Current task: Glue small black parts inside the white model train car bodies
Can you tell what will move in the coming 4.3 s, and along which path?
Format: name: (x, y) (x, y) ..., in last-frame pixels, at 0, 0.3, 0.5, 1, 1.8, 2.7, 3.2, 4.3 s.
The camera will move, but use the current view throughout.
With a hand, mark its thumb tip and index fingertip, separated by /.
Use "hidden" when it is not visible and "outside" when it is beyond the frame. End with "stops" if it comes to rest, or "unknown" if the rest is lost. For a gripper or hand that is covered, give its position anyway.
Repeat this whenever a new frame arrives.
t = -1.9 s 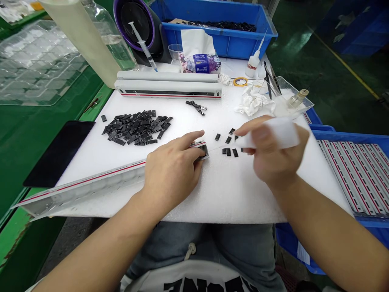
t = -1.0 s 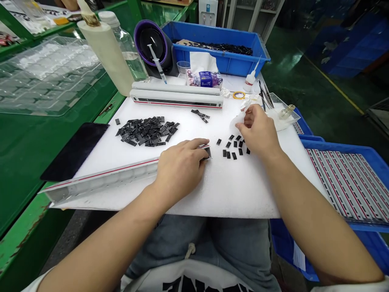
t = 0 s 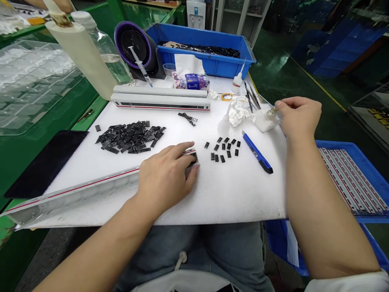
white model train car body with red stripe: (105, 188) (101, 189) (101, 191) (102, 188) (98, 188) (111, 180) (111, 182) (126, 184)
thin metal applicator rod: (275, 110) (283, 106) (209, 149) (202, 151) (281, 106) hidden hidden hidden
small black rectangular part: (238, 144) (238, 144) (238, 144) (238, 144) (238, 144) (236, 145) (237, 144) (240, 124)
left hand: (195, 165)/(193, 164) (194, 166)/(192, 166) (193, 166)/(192, 165) (193, 166)/(193, 165) (192, 163)/(192, 167) (189, 158)/(193, 162) (190, 160)/(194, 163) (124, 203)/(136, 168)
right hand: (285, 97)/(285, 98) (290, 105)/(290, 106) (216, 144)/(216, 144) (205, 148)/(203, 149) (287, 97)/(290, 95) (241, 145)/(237, 146) (241, 145)/(237, 144) (246, 128)/(241, 126)

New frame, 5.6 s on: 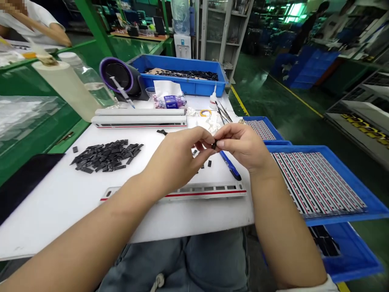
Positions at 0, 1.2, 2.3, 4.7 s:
small black rectangular part: (214, 145) (211, 153) (208, 155) (59, 228)
left hand: (213, 150)/(211, 147) (210, 159)/(208, 151) (210, 159)/(207, 153) (74, 224)/(63, 235)
right hand: (217, 146)/(215, 139) (214, 154)/(211, 147) (210, 155)/(211, 148) unknown

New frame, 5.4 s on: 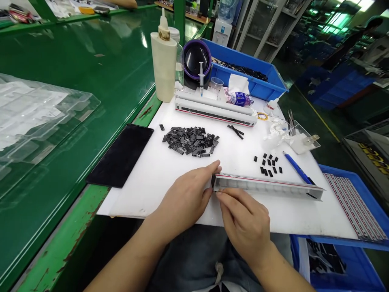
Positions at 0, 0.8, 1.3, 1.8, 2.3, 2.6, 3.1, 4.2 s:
white model train car body with red stripe: (267, 187) (271, 190) (271, 187) (270, 184) (263, 182) (263, 181) (262, 181) (269, 185)
small white needle-tip glue bottle: (267, 142) (267, 142) (267, 142) (267, 142) (272, 140) (307, 113) (293, 132) (238, 169)
left hand: (208, 188)/(220, 163) (210, 193)/(224, 181) (211, 191)/(215, 186) (218, 185)/(211, 180) (214, 182)/(207, 180) (216, 183)/(207, 175) (217, 183)/(207, 176) (218, 181)/(211, 172)
right hand: (225, 199)/(216, 195) (258, 214)/(252, 204) (278, 198)/(281, 184) (291, 198)/(285, 186) (273, 146)/(274, 138) (310, 115)/(295, 109) (297, 131)/(276, 129) (230, 171)/(230, 179)

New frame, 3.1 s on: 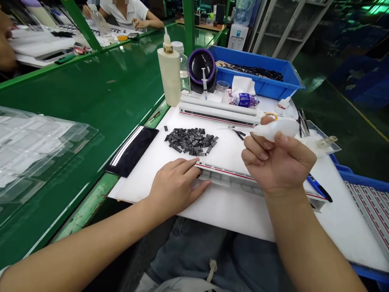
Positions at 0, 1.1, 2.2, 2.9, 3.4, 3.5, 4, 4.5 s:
white model train car body with red stripe: (257, 183) (262, 189) (264, 189) (264, 188) (264, 188) (264, 188) (266, 186) (257, 182)
small white needle-tip glue bottle: (277, 131) (223, 168) (221, 166) (222, 164) (223, 163) (223, 163) (232, 162) (347, 108)
right hand: (273, 129)/(256, 128) (205, 168)/(211, 177) (202, 167)/(212, 178) (204, 164)/(214, 177) (204, 162)/(216, 177) (205, 162)/(217, 178) (219, 158)/(223, 172) (332, 114)/(322, 101)

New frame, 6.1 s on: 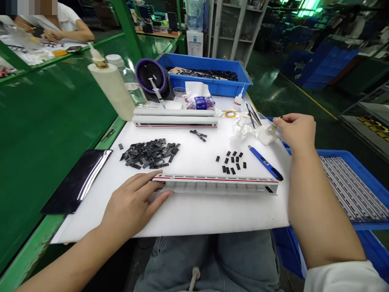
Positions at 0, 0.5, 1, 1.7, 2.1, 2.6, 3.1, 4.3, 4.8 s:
thin metal applicator rod: (278, 122) (181, 191) (153, 197) (155, 199) (301, 108) (277, 119) (331, 117) (257, 189) hidden
right hand: (279, 114)/(281, 116) (198, 183)/(196, 189) (159, 198)/(154, 199) (158, 201)/(153, 200) (310, 102)/(312, 111) (278, 115)/(281, 121) (361, 111)/(352, 121) (266, 182)/(277, 195) unknown

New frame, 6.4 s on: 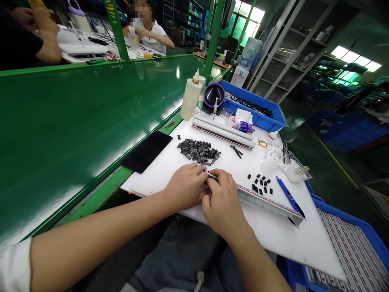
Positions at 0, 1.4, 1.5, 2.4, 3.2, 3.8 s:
left hand: (206, 185)/(207, 180) (205, 183)/(208, 179) (205, 183)/(207, 179) (212, 184)/(206, 179) (203, 180)/(205, 177) (207, 170)/(205, 172)
right hand: (210, 194)/(203, 186) (212, 191)/(205, 185) (212, 191)/(205, 185) (260, 195)/(263, 195) (245, 196)/(254, 178) (245, 195)/(251, 180)

